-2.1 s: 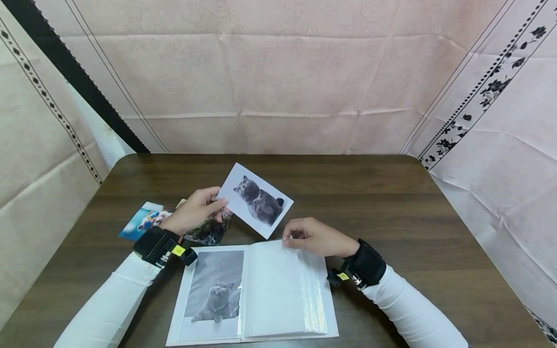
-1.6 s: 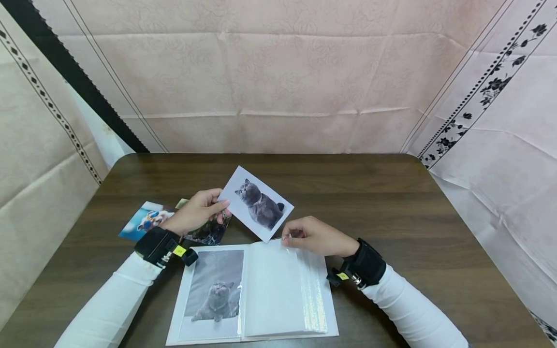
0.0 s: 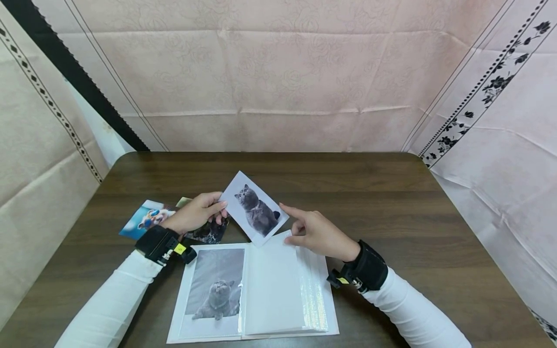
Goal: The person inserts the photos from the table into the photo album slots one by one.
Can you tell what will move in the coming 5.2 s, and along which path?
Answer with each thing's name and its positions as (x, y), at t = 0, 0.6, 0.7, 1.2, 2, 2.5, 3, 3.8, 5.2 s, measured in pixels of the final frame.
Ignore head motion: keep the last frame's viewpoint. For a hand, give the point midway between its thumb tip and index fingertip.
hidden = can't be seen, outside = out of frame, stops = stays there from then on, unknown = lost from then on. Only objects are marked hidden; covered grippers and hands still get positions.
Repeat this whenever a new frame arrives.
photo of a sitting gray cat on white: (255, 209) (256, 210) (256, 209) (257, 210) (259, 210) (263, 211) (264, 212) (265, 216) (266, 222)
left hand: (224, 207) (233, 203) (233, 202) (235, 201) (239, 196) (243, 191) (244, 191) (246, 194) (251, 199)

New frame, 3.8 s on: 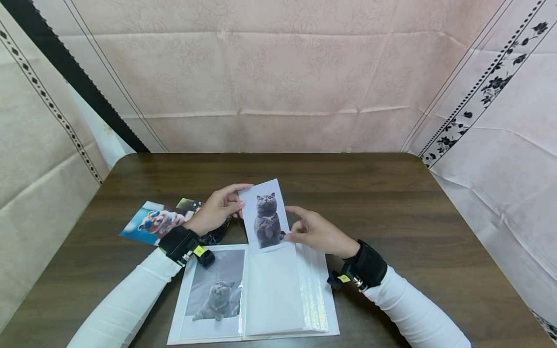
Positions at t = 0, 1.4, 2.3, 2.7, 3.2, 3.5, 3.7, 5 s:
photo of a sitting gray cat on white: (265, 217) (267, 223) (268, 228) (268, 231) (268, 234) (268, 236) (269, 237) (270, 249)
left hand: (246, 195) (251, 200) (253, 203) (254, 205) (254, 208) (255, 210) (255, 211) (254, 220)

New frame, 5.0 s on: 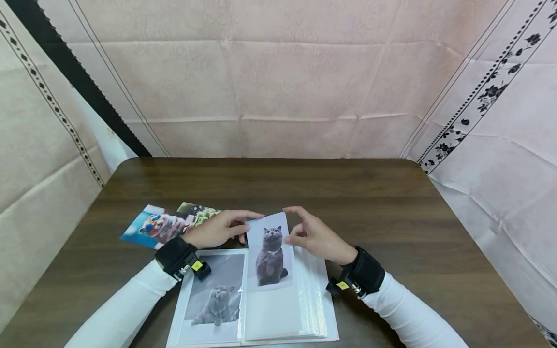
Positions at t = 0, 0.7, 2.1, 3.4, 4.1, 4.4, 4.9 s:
photo of a sitting gray cat on white: (270, 252) (270, 253) (269, 255) (269, 263) (269, 267) (270, 270) (270, 273)
left hand: (254, 223) (253, 224) (248, 226) (249, 231) (250, 234) stops

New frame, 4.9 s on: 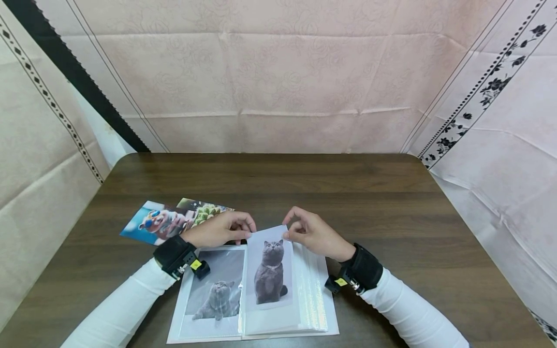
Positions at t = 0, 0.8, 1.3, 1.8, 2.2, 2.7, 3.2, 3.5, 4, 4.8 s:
photo of a sitting gray cat on white: (270, 269) (269, 273) (269, 276) (270, 281) (270, 283) (270, 283) (263, 281) (256, 279) hidden hidden
left hand: (251, 234) (251, 236) (252, 240) (254, 241) (254, 241) (259, 238) (260, 238) (255, 239) (241, 235) (226, 238)
right hand: (282, 231) (283, 233) (283, 234) (280, 236) (280, 237) (279, 230) (272, 226) (267, 231) (269, 238) (268, 247)

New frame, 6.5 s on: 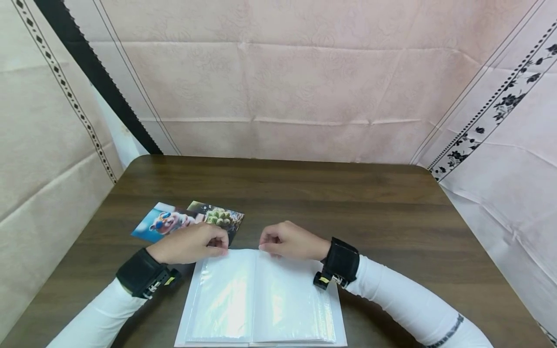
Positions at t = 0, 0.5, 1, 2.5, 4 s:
photo of a green succulent: (215, 223) (215, 223) (215, 222) (216, 215) (236, 203)
right hand: (259, 249) (237, 231) (230, 221) (228, 212) (251, 195)

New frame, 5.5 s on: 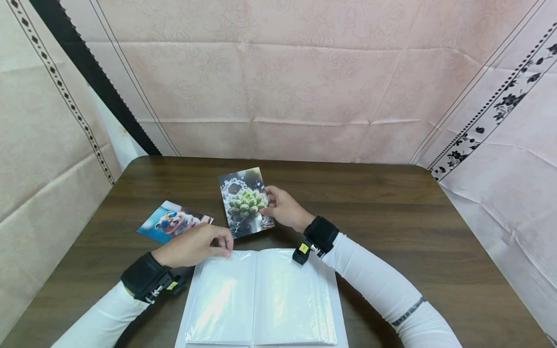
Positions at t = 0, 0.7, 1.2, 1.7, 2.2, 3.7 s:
photo of a green succulent: (246, 203) (245, 206) (243, 209) (241, 211) (238, 210) (231, 217)
left hand: (230, 255) (227, 255) (219, 255) (219, 254) (219, 251) (218, 247)
right hand: (259, 200) (262, 212) (262, 215) (260, 217) (257, 217) (249, 224)

